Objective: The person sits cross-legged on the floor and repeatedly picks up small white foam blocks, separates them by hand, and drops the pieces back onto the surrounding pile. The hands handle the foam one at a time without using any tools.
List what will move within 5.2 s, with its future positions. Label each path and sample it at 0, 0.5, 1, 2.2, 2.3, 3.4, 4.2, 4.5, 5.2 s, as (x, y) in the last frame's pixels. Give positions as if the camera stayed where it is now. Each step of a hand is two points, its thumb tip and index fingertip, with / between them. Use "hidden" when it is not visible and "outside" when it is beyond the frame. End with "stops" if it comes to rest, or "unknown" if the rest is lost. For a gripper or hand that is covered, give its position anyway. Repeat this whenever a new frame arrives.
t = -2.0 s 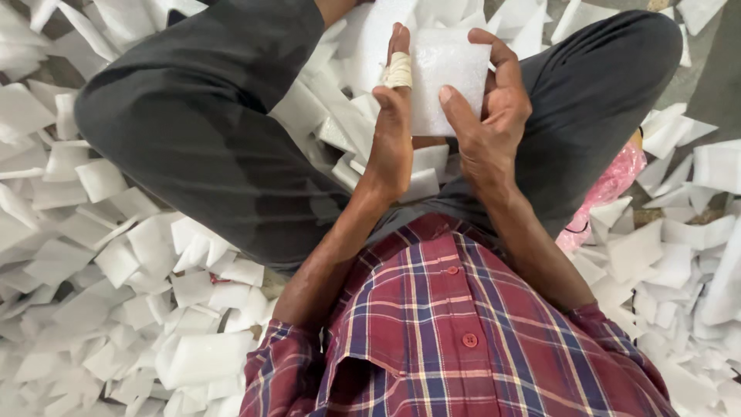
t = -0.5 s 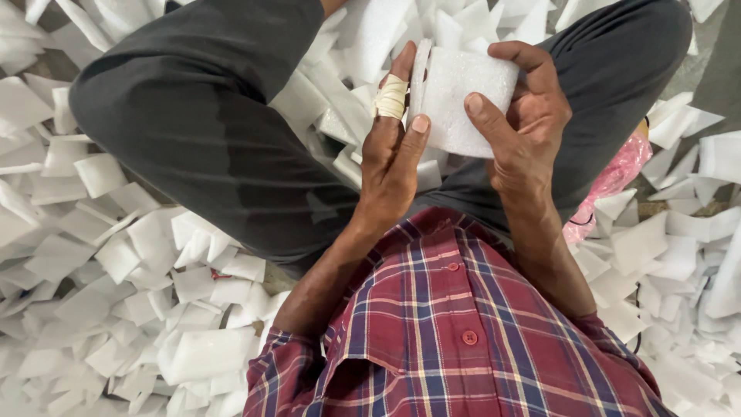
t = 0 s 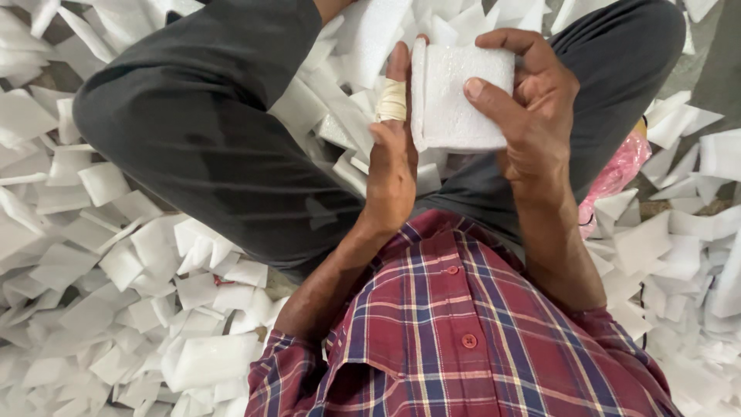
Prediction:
white foam corner piece: (461, 97) (484, 7) outside (446, 103) (438, 115) outside (468, 110) (468, 113) hidden
left hand: (375, 124)/(398, 59) (337, 22)/outside (472, 24)/outside (442, 146)/(405, 64) (430, 138)/(406, 73) (339, 3)/outside (438, 138)/(449, 127) (427, 148)/(422, 106) (385, 76)/(383, 69)
right hand: (471, 85)/(483, 43) outside unknown

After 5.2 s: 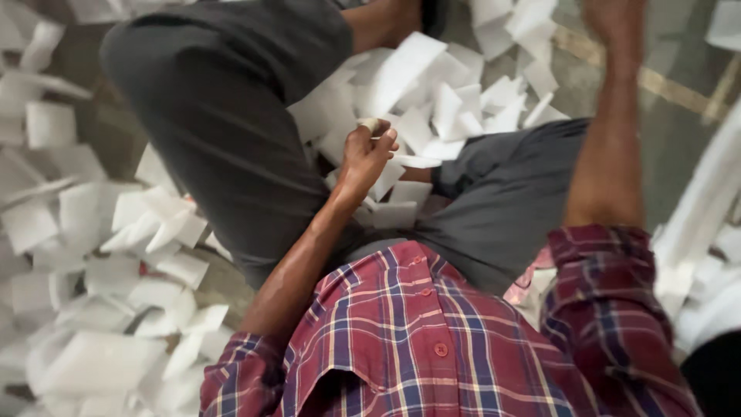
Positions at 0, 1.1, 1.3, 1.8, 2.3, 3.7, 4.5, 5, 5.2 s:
folded white foam piece: hidden (473, 123) (464, 138) (543, 108) (563, 92) (538, 149) (502, 182) (476, 184) (459, 183)
small white foam piece: hidden hidden hidden hidden hidden (432, 143) (368, 146) hidden hidden
left hand: (393, 133)/(390, 127) (406, 133)/(413, 114) (393, 140)/(404, 117) (389, 163)/(392, 154) (479, 138)/(494, 119) (419, 163)/(417, 125) (364, 156)/(361, 129) (331, 129)/(326, 113) (335, 113)/(329, 107)

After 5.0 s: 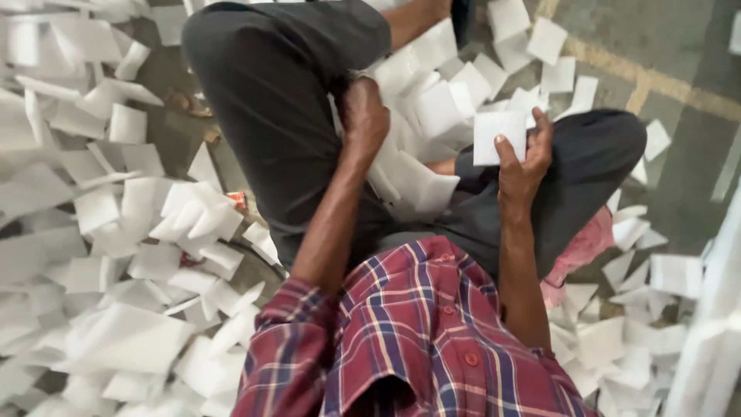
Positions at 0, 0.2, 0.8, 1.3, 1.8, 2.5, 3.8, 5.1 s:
folded white foam piece: (499, 138) (483, 146) (508, 147) (501, 127) (515, 123) (518, 119) (514, 113) (483, 148)
left hand: (367, 101)/(363, 88) (368, 99)/(363, 95) (435, 109)/(433, 113) (374, 80)/(355, 69) (434, 112)/(434, 98) (348, 101)/(343, 92) (344, 80)/(342, 58) (226, 201)/(227, 197)
right hand: (500, 140)/(533, 111) (489, 144)/(508, 118) (515, 145)/(531, 116) (507, 126)/(514, 99) (523, 122)/(530, 92) (526, 122)/(528, 94) (523, 116)/(527, 88) (489, 147)/(486, 144)

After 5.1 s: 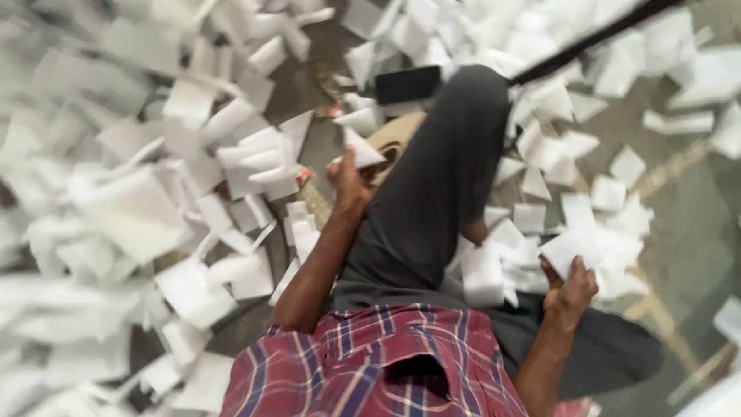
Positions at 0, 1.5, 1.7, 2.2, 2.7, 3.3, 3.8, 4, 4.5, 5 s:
folded white foam piece: (573, 251) (589, 276) (588, 278) (605, 280) (622, 283) (640, 276) (709, 263) (707, 244) (675, 262) (624, 290)
flat white foam square: (364, 149) (588, 247) (574, 252) (580, 251) (604, 256) (620, 248) (684, 230) (689, 219) (660, 238) (611, 269)
left hand: (343, 146)/(343, 143) (569, 261)/(583, 240) (575, 257)/(571, 249) (583, 263)/(593, 238) (603, 271)/(617, 237) (604, 221)/(614, 228) (643, 197)/(660, 193) (665, 171)/(674, 172) (668, 220)/(661, 209) (614, 257)/(609, 242)
right hand: (582, 255)/(576, 250) (584, 282)/(611, 272) (594, 285)/(620, 273) (619, 290)/(647, 280) (630, 289)/(657, 282) (651, 279)/(680, 271) (706, 270)/(737, 269) (739, 254)/outside (676, 263)/(700, 257) (624, 289)/(648, 278)

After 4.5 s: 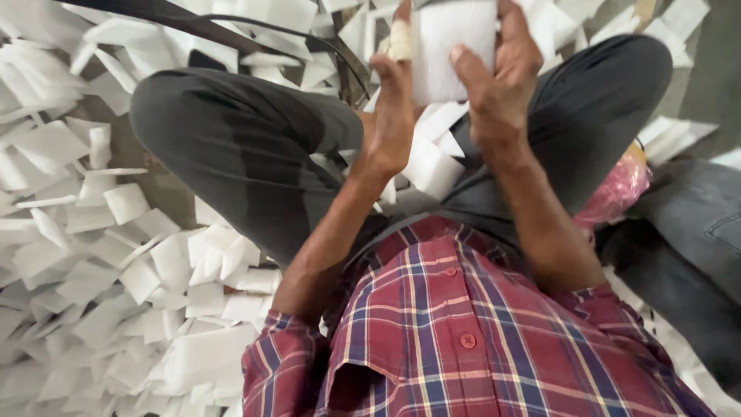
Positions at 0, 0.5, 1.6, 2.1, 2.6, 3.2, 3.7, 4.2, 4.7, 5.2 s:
folded white foam piece: (455, 52) (461, 118) (429, 115) (440, 121) (423, 129) (419, 90) (437, 19) (432, 55) (443, 117) (442, 119)
flat white foam square: (416, 52) (429, 117) (394, 101) (383, 113) (381, 123) (378, 83) (387, 25) (402, 60) (415, 112) (414, 111)
left hand: (368, 63)/(401, 7) (392, 132)/(417, 79) (394, 170)/(387, 129) (384, 142)/(370, 91) (391, 145)/(369, 93) (382, 109)/(364, 56) (337, 29)/outside (441, 97)/(377, 29) (447, 150)/(418, 105) (445, 153)/(400, 83)
right hand: (458, 51)/(476, 10) (460, 118)/(474, 75) (470, 108)/(466, 72) (467, 149)/(451, 144) (424, 123)/(441, 73) (420, 69)/(421, 35) outside (437, 43)/(437, 9) (437, 97)/(441, 79) (437, 100)/(440, 81)

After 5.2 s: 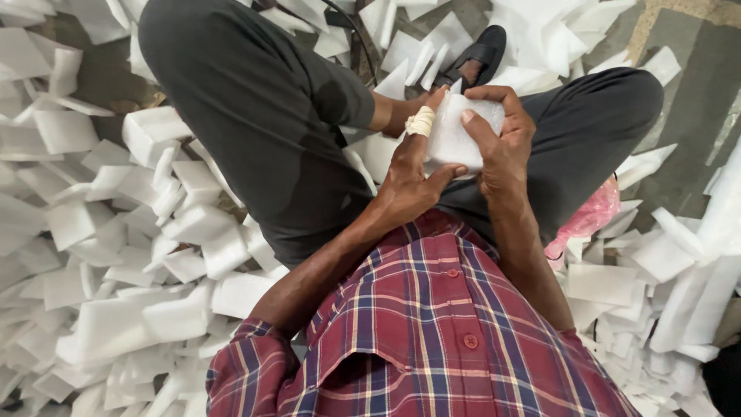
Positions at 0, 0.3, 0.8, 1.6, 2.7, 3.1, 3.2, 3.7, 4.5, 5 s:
folded white foam piece: (467, 133) (466, 132) (477, 130) (472, 119) (449, 109) (451, 109) (451, 108) (441, 122) (467, 117) (505, 50)
flat white foam square: (441, 118) (442, 118) (445, 119) (441, 108) (427, 92) (426, 87) (427, 87) (420, 96) (428, 106) (457, 39)
left hand: (462, 167)/(438, 87) (463, 168)/(440, 107) (452, 172)/(443, 140) (446, 158)/(436, 102) (431, 122)/(431, 69) (423, 116)/(423, 70) (423, 116)/(421, 70) (408, 101)/(417, 100) (435, 93)/(437, 68) (463, 9)/outside
right hand: (466, 113)/(472, 96) (468, 113)/(475, 94) (484, 109)/(488, 88) (484, 109)/(488, 85) (489, 85)/(478, 67) (494, 98)/(493, 62) (495, 100)/(498, 60) (473, 130)/(462, 103) (476, 100)/(477, 85) (519, 10)/outside

